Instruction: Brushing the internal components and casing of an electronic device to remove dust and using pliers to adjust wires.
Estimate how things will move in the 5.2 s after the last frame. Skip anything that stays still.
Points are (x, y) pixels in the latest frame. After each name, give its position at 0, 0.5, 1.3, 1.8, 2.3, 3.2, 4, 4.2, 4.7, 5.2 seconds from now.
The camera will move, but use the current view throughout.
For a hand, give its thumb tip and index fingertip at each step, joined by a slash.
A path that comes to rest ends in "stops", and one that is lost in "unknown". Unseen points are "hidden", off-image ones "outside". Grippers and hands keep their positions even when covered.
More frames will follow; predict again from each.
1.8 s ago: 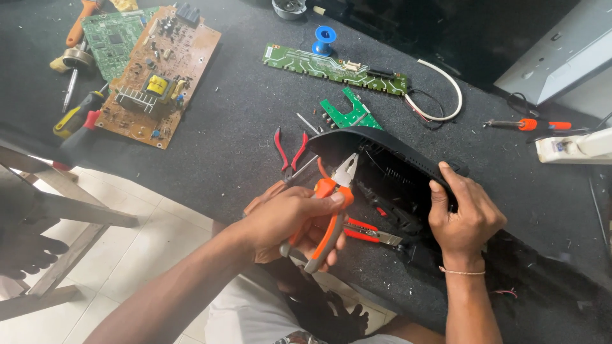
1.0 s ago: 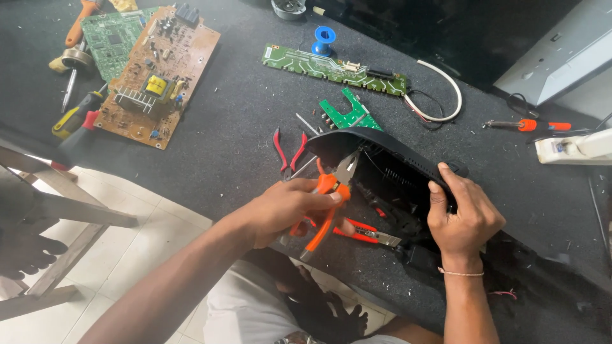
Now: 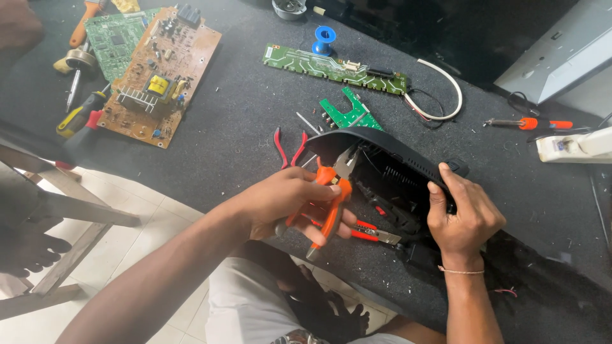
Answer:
orange and grey combination pliers: (329, 191) (338, 198) (321, 196) (340, 201) (333, 195) (329, 207) (331, 201) (332, 200) (333, 197) (336, 198)
left hand: (340, 191)/(344, 206) (352, 187)/(354, 205) (337, 193)/(337, 201) (350, 202)/(366, 204) (342, 187)/(358, 199) (346, 200)/(347, 209) (340, 203)/(356, 207) (340, 199)/(357, 204) (342, 194)/(356, 203) (347, 193)/(359, 202)

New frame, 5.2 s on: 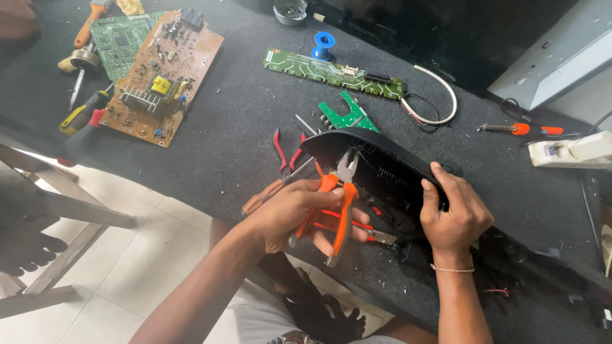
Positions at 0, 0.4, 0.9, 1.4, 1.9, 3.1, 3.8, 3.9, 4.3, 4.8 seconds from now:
orange and grey combination pliers: (335, 197) (336, 193) (331, 194) (329, 200) (317, 203) (338, 189) (334, 187) (335, 187) (332, 189) (333, 225)
black plastic device casing: (395, 177) (395, 176) (395, 176) (393, 177) (401, 171) (401, 172) (401, 172) (400, 171) (400, 172) (413, 162)
left hand: (345, 193)/(357, 202) (346, 186)/(359, 197) (347, 187)/(348, 195) (348, 200)/(346, 205) (335, 206)/(334, 210) (347, 184)/(360, 193) (344, 177)/(354, 192) (346, 177)/(353, 190) (354, 180)/(350, 191) (348, 225)/(335, 248)
right hand: (424, 175)/(432, 164) (425, 175)/(434, 165) (424, 176)/(432, 165) (423, 177)/(430, 166) (430, 171)/(439, 161) (428, 173)/(438, 163) (427, 175)/(437, 163) (427, 176)/(436, 163) (427, 174)/(436, 164) (447, 164)/(453, 157)

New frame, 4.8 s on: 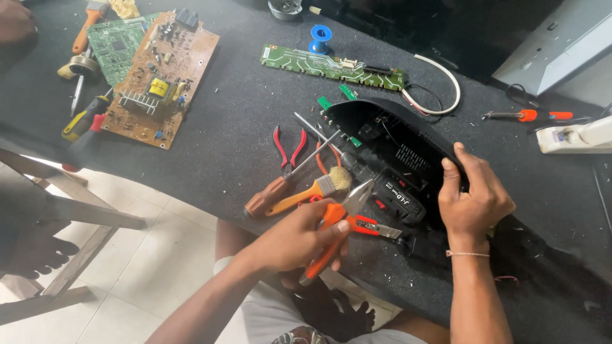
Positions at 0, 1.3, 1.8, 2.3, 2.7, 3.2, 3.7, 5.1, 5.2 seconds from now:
orange and grey combination pliers: (334, 222) (254, 159) (250, 163) stops
black plastic device casing: (414, 155) (405, 163) stops
small red-handled screwdriver: hidden (324, 206) (324, 206) (324, 206) (323, 204) (330, 170) (339, 124) (373, 91) (375, 88)
left hand: (349, 221)/(337, 245) (269, 166)/(260, 156) (282, 192)/(286, 180) (313, 214)/(308, 206) (309, 207)/(305, 204) (308, 179)/(302, 171) (351, 126)/(341, 118) (392, 90)/(369, 87) (395, 84)/(374, 82)
right hand: (448, 156)/(454, 149) (438, 166)/(445, 157) stops

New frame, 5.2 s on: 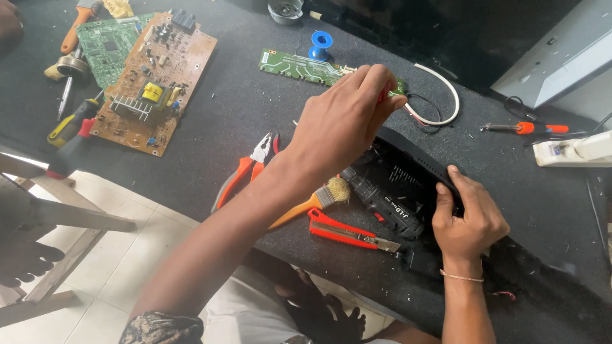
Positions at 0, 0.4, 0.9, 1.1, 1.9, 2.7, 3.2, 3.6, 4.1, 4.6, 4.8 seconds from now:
black plastic device casing: (408, 175) (409, 175) (409, 174) (408, 174) (407, 174) (412, 173) (417, 158) (415, 158) (415, 163) stops
small red-handled screwdriver: (382, 101) (382, 97) (365, 105) (347, 117) (294, 267) (338, 271) (364, 250) (365, 253) (368, 257) (368, 262) (363, 260)
left hand: (403, 99)/(381, 95) (407, 90)/(389, 85) (378, 88)/(368, 92) (357, 98)/(352, 104) (302, 247)/(301, 251) (345, 266)/(335, 267) (363, 247)/(351, 250) (364, 248)/(352, 249) (365, 247)/(366, 245) (357, 252)/(370, 250) (360, 249)/(363, 248)
right hand: (442, 180)/(450, 169) (442, 181)/(450, 169) (443, 180)/(451, 169) (442, 180)/(451, 169) (442, 182)/(450, 170) (448, 175)/(452, 166) (453, 164)/(456, 155) (453, 164)/(456, 155) (453, 166)/(456, 157) stops

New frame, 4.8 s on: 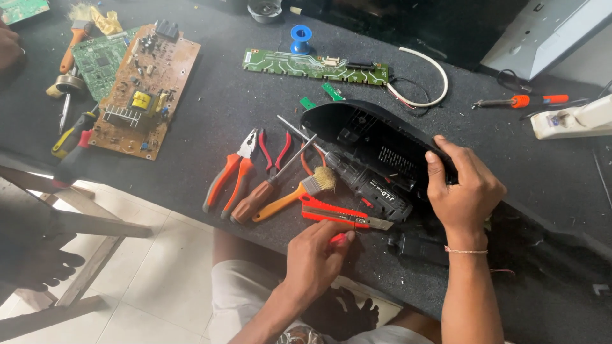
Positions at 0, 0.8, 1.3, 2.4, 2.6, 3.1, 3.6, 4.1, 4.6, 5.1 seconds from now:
small red-handled screwdriver: (338, 241) (317, 246) (312, 202) (327, 197) stops
paintbrush with yellow-orange handle: (299, 191) (299, 191) (299, 191) (299, 191) (299, 192) (306, 156) (318, 139) (316, 154) (317, 147) (311, 144)
left hand: (348, 234)/(351, 233) (311, 226)/(329, 245) (317, 198)/(309, 189) (295, 200)/(295, 195) (282, 212)/(286, 200) (297, 176)/(294, 163) (318, 156)/(317, 142) (312, 174)/(308, 161) (307, 155)/(308, 149) (301, 163)/(298, 156)

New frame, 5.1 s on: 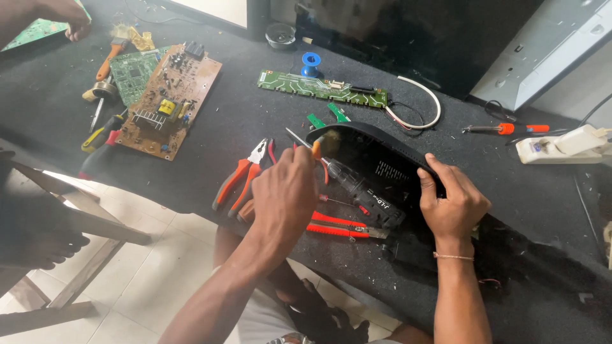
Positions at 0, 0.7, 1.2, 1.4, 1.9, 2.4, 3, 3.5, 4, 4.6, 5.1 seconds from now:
paintbrush with yellow-orange handle: (317, 153) (305, 158) (313, 163) (348, 199) (334, 174) (383, 197) (398, 190) (373, 177) (395, 191) (387, 206) (386, 217)
left hand: (307, 170)/(304, 163) (302, 192)/(304, 171) (306, 210)/(314, 173) (317, 234)/(345, 194) (314, 214)/(336, 181) (357, 228)/(376, 188) (376, 226)/(393, 187) (360, 211)/(365, 177) (387, 206)/(394, 184) (373, 228)/(383, 198) (371, 242)/(385, 208)
right hand: (419, 164)/(426, 157) (422, 164)/(429, 157) (423, 165)/(429, 159) (427, 166)/(430, 158) (425, 168)/(429, 159) (422, 167)/(430, 158) (429, 169)/(429, 159) (431, 167)/(430, 158) (433, 171)/(431, 160) (431, 172)/(430, 161) (424, 173)/(426, 163)

